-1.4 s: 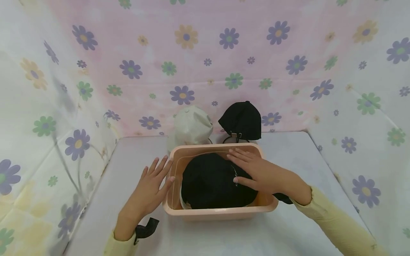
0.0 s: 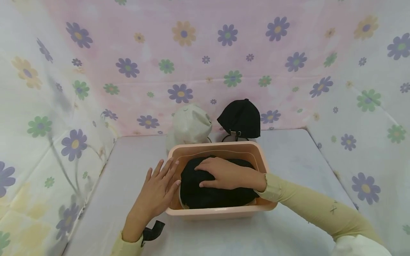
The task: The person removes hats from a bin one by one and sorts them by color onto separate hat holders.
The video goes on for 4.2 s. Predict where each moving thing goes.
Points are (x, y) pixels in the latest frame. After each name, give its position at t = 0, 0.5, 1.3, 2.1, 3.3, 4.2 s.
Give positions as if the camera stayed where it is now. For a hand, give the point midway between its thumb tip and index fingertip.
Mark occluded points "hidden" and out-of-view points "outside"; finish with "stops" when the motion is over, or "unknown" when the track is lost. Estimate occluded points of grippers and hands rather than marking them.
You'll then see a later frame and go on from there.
black cap with white lettering: (216, 186) (215, 185) (216, 182) (218, 177) (220, 154) (242, 112)
right hand: (193, 178) (194, 180) (201, 168) (209, 158) (221, 129) (246, 89)

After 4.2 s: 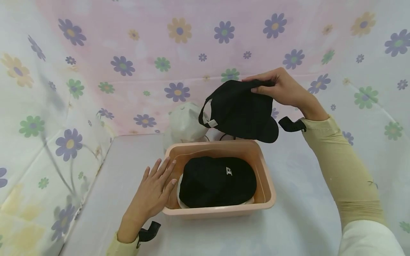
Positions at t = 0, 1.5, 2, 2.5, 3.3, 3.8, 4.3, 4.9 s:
right hand: (243, 87) (244, 86) (238, 91) (236, 98) (234, 101) (241, 92) (263, 88) (272, 122)

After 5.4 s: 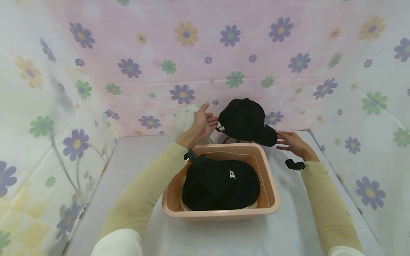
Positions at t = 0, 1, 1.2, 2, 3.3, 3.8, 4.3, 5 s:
left hand: (207, 108) (218, 113) (219, 109) (220, 113) (220, 118) (221, 113) (221, 104) (186, 136)
right hand: (273, 132) (268, 127) (268, 128) (269, 126) (269, 128) (271, 122) (260, 117) (227, 138)

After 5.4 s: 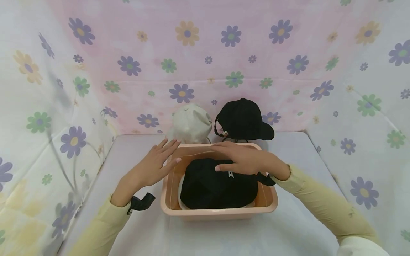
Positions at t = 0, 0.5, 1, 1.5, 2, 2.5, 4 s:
left hand: (176, 151) (177, 164) (176, 167) stops
right hand: (208, 159) (194, 174) (192, 177) (191, 178) (193, 180) (194, 179) (206, 170)

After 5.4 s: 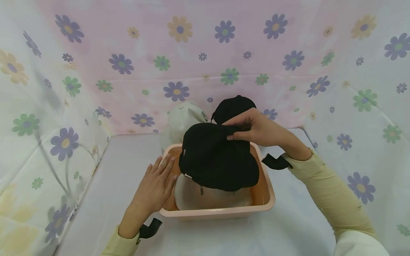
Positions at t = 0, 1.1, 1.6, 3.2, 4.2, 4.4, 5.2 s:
black cap with white emblem: (218, 156) (246, 106) (246, 104) (241, 114) stops
right hand: (222, 134) (253, 85) (251, 77) (234, 97) (233, 102) (233, 101) (257, 95)

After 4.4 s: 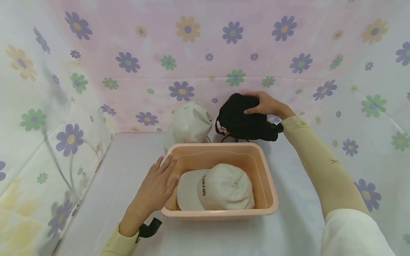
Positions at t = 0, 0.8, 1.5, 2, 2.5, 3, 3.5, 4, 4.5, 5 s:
left hand: (174, 168) (173, 147) (205, 121) (211, 110) (214, 112) (221, 110) (222, 111) (223, 116) stops
right hand: (239, 103) (264, 97) (269, 129) (269, 131) (270, 127) (272, 123) (272, 121) (269, 125) (268, 128) (268, 128)

